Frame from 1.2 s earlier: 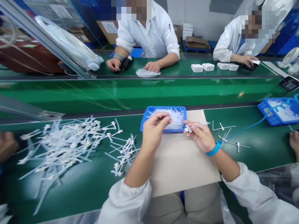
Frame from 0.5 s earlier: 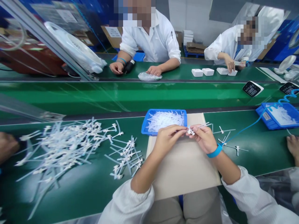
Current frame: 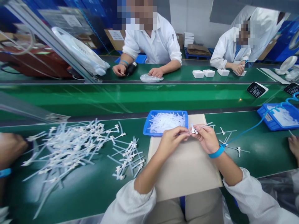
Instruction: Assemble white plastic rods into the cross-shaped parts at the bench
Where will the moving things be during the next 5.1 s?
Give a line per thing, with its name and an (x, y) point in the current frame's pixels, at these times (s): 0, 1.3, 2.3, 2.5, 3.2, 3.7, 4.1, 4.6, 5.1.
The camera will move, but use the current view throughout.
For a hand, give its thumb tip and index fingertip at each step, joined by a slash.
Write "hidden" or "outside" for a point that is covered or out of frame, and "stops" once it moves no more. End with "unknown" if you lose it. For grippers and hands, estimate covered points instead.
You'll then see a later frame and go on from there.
thin white plastic rod: (188, 131) (186, 131) (185, 132) (185, 131) (184, 133) (184, 134) (185, 132) (184, 131) (188, 124)
right hand: (196, 126)/(193, 128) (192, 131)/(191, 130) (192, 130)/(192, 130) (192, 131)/(192, 129) (191, 133)/(193, 132) (190, 134)/(192, 134) (193, 130)/(194, 129) (193, 130)/(191, 129) (196, 128)/(193, 125)

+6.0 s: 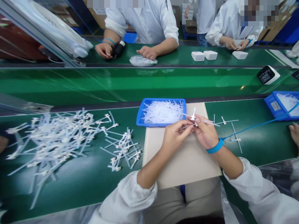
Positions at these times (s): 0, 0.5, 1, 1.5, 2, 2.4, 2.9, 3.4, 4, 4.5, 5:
white cross-shaped part with tubes: (193, 118) (191, 119) (194, 116) (205, 110) (195, 119) (197, 121) (233, 123) (232, 125) stops
white cross-shaped part with tubes: (195, 124) (194, 125) (194, 125) (186, 122) (174, 114) (175, 113) (183, 118) (189, 122) stops
thin white plastic rod: (187, 115) (186, 117) (187, 114) (188, 116) (188, 118) (188, 125) (226, 126) stops
left hand: (194, 126)/(193, 127) (194, 126)/(194, 127) (192, 127)/(192, 129) (186, 122)/(184, 126) (174, 114)/(173, 118) (175, 113)/(173, 118) (181, 119)/(180, 121) (187, 123)/(188, 125) (187, 122)/(189, 123) (185, 122)/(188, 124) (185, 122)/(188, 125)
right hand: (195, 119)/(191, 116) (192, 120)/(190, 116) (197, 117)/(194, 114) (207, 110)/(206, 109) (197, 120)/(197, 119) (197, 120)/(197, 119) (236, 119)/(241, 111) (192, 125)/(191, 121) (191, 120)/(191, 121) (190, 121)/(189, 121) (189, 123)/(188, 123)

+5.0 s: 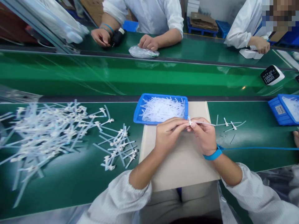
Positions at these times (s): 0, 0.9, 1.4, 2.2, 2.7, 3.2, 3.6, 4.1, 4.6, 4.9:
white cross-shaped part with tubes: (190, 123) (194, 123) (237, 134) (237, 137) (237, 137) (237, 137) hidden hidden hidden hidden
white cross-shaped part with tubes: hidden hidden hidden hidden (73, 132) (168, 156) (173, 153) (165, 156) (184, 134) (192, 123)
white cross-shaped part with tubes: hidden hidden hidden hidden hidden (176, 152) (181, 147) (180, 151) stops
left hand: (187, 123)/(190, 126) (194, 126)/(194, 125) (124, 132)/(120, 123) (128, 129)/(135, 126) (90, 132)/(89, 127) (170, 158)/(165, 155) (174, 154)/(170, 147) (169, 155)/(163, 150) (174, 128)/(176, 119) (167, 103)/(171, 101)

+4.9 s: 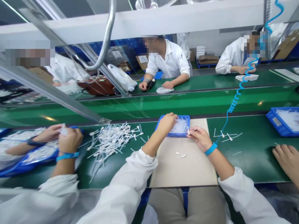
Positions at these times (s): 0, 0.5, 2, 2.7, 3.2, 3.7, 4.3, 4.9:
white cross-shaped part with tubes: (188, 132) (191, 129) (185, 133) (184, 134) (189, 135) (240, 146) (240, 146) hidden
white cross-shaped part with tubes: (178, 153) (178, 153) (178, 153) (178, 153) (178, 153) (178, 153) (174, 157) (169, 149)
white cross-shaped part with tubes: (183, 156) (183, 156) (183, 156) (183, 156) (183, 156) (183, 156) (181, 154) (183, 149)
thin white plastic rod: hidden (172, 121) (181, 136) (181, 137) (185, 136) (234, 148) (234, 148) hidden
left hand: (175, 121)/(178, 119) (172, 122)/(175, 121) (184, 136)/(184, 137) (184, 137)/(186, 137) (181, 143)/(183, 137) (179, 155)/(182, 150) (178, 157)/(178, 157) (170, 150)/(168, 149)
right hand: (190, 131)/(190, 131) (191, 130)/(191, 128) (186, 135)/(188, 134) (184, 136)/(188, 136) (194, 134)/(194, 134) unknown

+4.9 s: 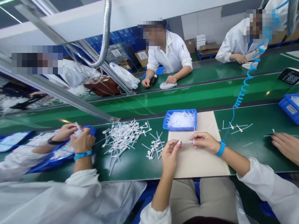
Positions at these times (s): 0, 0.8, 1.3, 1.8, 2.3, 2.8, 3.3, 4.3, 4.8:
white cross-shaped part with tubes: (179, 142) (192, 132) (197, 129) (197, 129) (197, 129) (197, 129) (198, 129) (199, 127) (199, 126)
white cross-shaped part with tubes: (193, 142) (198, 136) (199, 134) (200, 133) (198, 133) (198, 132) (197, 133) (201, 132) (201, 131)
left hand: (180, 143)/(178, 142) (194, 132)/(195, 133) (196, 128)/(195, 128) (197, 129)/(196, 130) (196, 129)/(197, 130) (196, 127)/(196, 130) (197, 127)/(196, 131) unknown
right hand: (193, 143)/(190, 140) (196, 134)/(193, 131) (198, 131)/(200, 131) (198, 128)/(197, 130) (198, 130)/(197, 132) (198, 128)/(197, 129) (199, 127)/(197, 130) (199, 125)/(198, 127) (198, 123)/(199, 125)

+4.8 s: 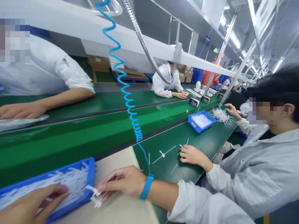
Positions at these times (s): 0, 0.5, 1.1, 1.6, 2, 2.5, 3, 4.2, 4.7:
white cross-shaped part with tubes: (96, 192) (101, 186) (102, 182) (103, 183) (98, 192) (97, 187) (95, 190) (92, 198) (98, 199)
white cross-shaped part with tubes: (97, 202) (102, 196) (99, 195) (102, 193) (100, 203) (95, 199) (91, 203) (88, 209) (96, 209)
thin white plastic rod: hidden hidden (70, 209) (83, 213) (79, 217) (82, 215) (85, 214) (85, 217) (80, 221)
right hand: (86, 191)/(97, 190) (93, 187)/(104, 184) (101, 181)/(106, 179) (101, 182)/(106, 173) (99, 188)/(102, 186) (94, 190)/(102, 183) (91, 196)/(100, 188) (88, 201)/(101, 193) (97, 202)/(101, 197)

